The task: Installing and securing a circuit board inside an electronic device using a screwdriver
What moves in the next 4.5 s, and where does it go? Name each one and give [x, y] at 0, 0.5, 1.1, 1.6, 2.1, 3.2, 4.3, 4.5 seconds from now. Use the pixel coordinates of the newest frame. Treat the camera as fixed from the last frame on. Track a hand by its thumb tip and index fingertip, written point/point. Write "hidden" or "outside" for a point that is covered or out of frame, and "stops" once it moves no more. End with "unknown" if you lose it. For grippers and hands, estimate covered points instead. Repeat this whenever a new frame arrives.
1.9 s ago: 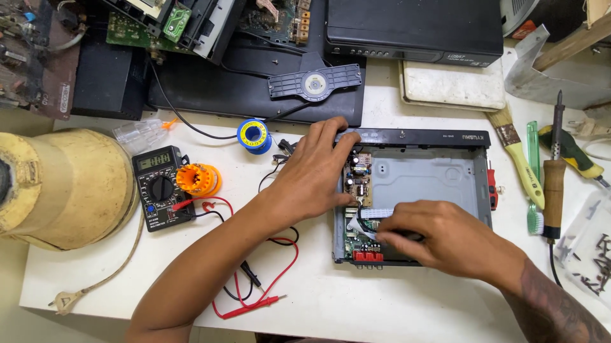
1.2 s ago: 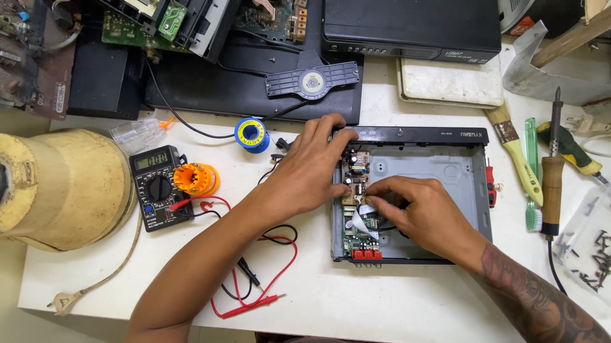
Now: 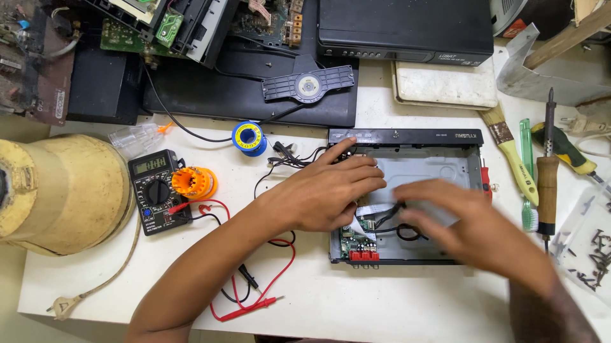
white ribbon cable: [382, 208] [382, 208] [382, 208] [394, 209] [345, 242] [354, 231] [336, 220] [333, 219]
left hand: [353, 205]/[382, 186] [351, 216]/[383, 185] [377, 218]/[375, 203] [369, 209]/[372, 204] [345, 217]/[354, 228] [344, 210]/[365, 205] [350, 202]/[352, 206] [354, 204]/[352, 205]
right hand: [405, 222]/[394, 199] [498, 191]/[495, 179] [412, 196]/[404, 183] [416, 210]/[408, 211] [398, 187]/[375, 180] [380, 207]/[375, 204] [377, 204]/[372, 205] [377, 205]/[373, 198]

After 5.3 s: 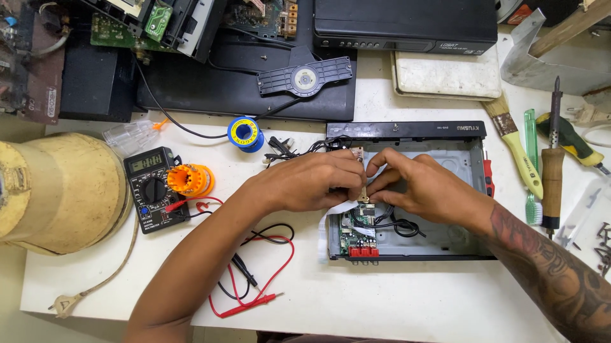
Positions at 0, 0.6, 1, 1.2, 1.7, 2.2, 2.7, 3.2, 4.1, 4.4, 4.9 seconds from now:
white ribbon cable: [324, 221] [336, 230] [391, 192] [378, 226] [378, 226] [319, 208] stops
left hand: [350, 199]/[347, 200] [346, 199]/[346, 200] [346, 200]/[351, 200] [351, 205]/[363, 198] [351, 214]/[358, 209] [348, 213]/[351, 206] [347, 211]/[348, 203] stops
right hand: [376, 202]/[370, 178] [373, 206]/[370, 184] [380, 203]/[376, 181] [376, 206]/[381, 191] [380, 194]/[376, 191] [374, 197]/[369, 197] [370, 198]/[369, 201] [368, 199]/[371, 198] stops

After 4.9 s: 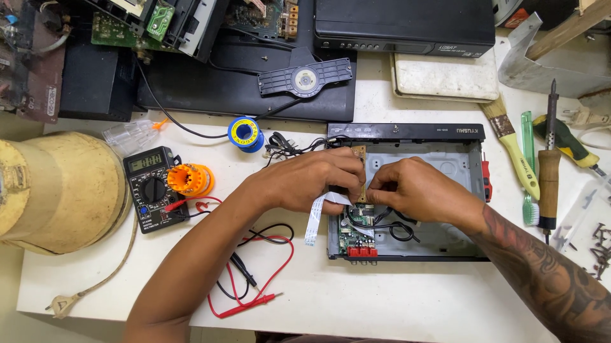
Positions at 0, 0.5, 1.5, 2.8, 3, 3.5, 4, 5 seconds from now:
white ribbon cable: [318, 203] [318, 202] [319, 204] [386, 222] stops
left hand: [343, 208]/[348, 202] [345, 207]/[349, 203] [345, 209]/[353, 202] [350, 205]/[350, 202] [345, 199]/[355, 199] [340, 196]/[364, 190] [343, 197]/[362, 193] [349, 198]/[357, 200]
right hand: [366, 199]/[374, 201] [369, 199]/[366, 199] [457, 130]/[499, 105] [470, 138]/[468, 122] [469, 138]/[467, 121] [463, 144]/[463, 115] [381, 239]/[366, 225] [365, 216]/[367, 202]

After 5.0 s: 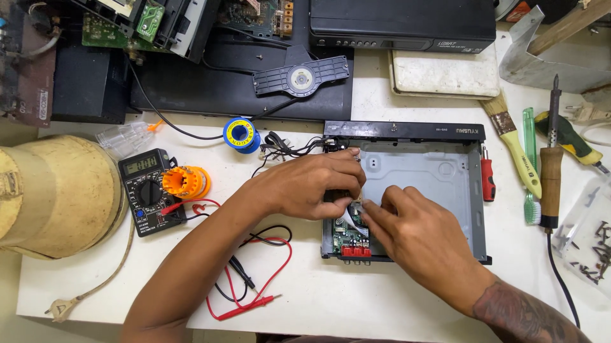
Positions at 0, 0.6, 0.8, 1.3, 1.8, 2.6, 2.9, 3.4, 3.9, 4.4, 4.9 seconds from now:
left hand: [347, 199]/[355, 201] [343, 201]/[355, 204] [345, 199]/[357, 203] [345, 202]/[363, 205] [344, 198]/[357, 201] [317, 196]/[313, 197] [334, 197]/[352, 182] [335, 201]/[336, 197] [319, 181]/[338, 163] [257, 162]/[267, 164] [267, 153]/[273, 159]
right hand: [363, 217]/[365, 203] [361, 224]/[365, 218] [363, 221]/[366, 218] [365, 221]/[369, 223] [359, 221]/[369, 218] [361, 220]/[371, 219] [361, 220]/[370, 217] [358, 227]/[365, 213] [398, 220]/[398, 186] [508, 136]/[511, 119] [511, 145]/[507, 126]

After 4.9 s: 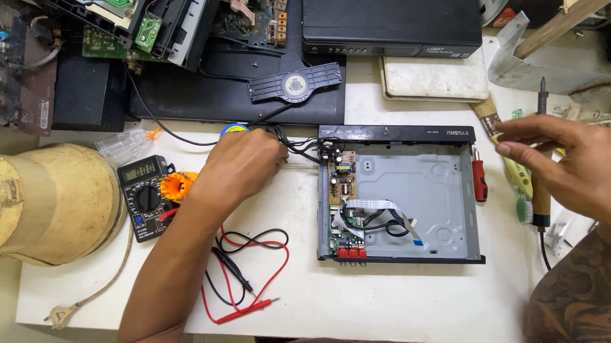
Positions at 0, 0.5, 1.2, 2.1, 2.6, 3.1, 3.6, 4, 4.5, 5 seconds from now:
short red screwdriver: [479, 177] [477, 179] [479, 181] [431, 186] [394, 202] stops
white ribbon cable: [388, 204] [388, 204] [388, 204] [388, 204] [388, 204] [361, 200] [358, 203] [339, 202] [328, 206] [330, 242]
left hand: [264, 158]/[269, 163] [269, 154]/[273, 162] [276, 184]/[273, 181] [332, 216]/[342, 215] [332, 217]/[327, 221] [328, 210]/[342, 219] [329, 246]/[338, 254] [310, 210]/[322, 222] [315, 191]/[325, 193] [310, 245]/[299, 246]
right hand: [499, 145]/[496, 127] [476, 168]/[490, 170] [483, 166]/[482, 163] [408, 198]/[402, 176] [383, 203]/[356, 189] [381, 201]/[362, 195] stops

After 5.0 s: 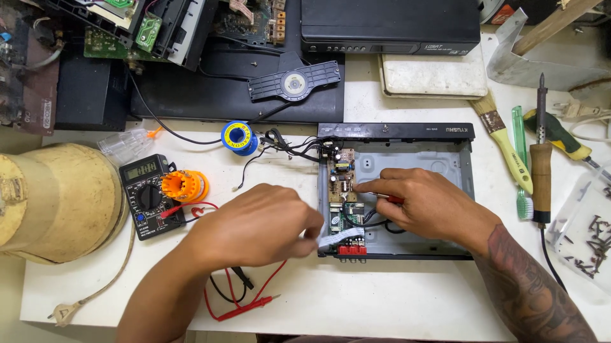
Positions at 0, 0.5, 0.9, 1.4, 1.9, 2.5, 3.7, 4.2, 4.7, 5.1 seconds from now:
short red screwdriver: [392, 199] [394, 199] [429, 190] [406, 191] [390, 193] hidden hidden hidden [405, 160] [397, 175]
white ribbon cable: [329, 240] [327, 195] [373, 216] stops
left hand: [309, 243]/[298, 244] [296, 164]/[342, 145] [318, 194]/[357, 127] [377, 209]/[381, 148] [338, 201]/[348, 182] [337, 202]/[351, 181] [340, 203]/[355, 180] [338, 203]/[353, 180] stops
right hand: [378, 198]/[361, 194] [381, 200]/[364, 193] [392, 182]/[382, 164] [382, 195]/[367, 190] [373, 195]/[365, 195] [367, 201]/[360, 200] [365, 200]/[365, 205] [374, 205]/[364, 207] [404, 173]/[389, 130] [398, 193]/[389, 151]

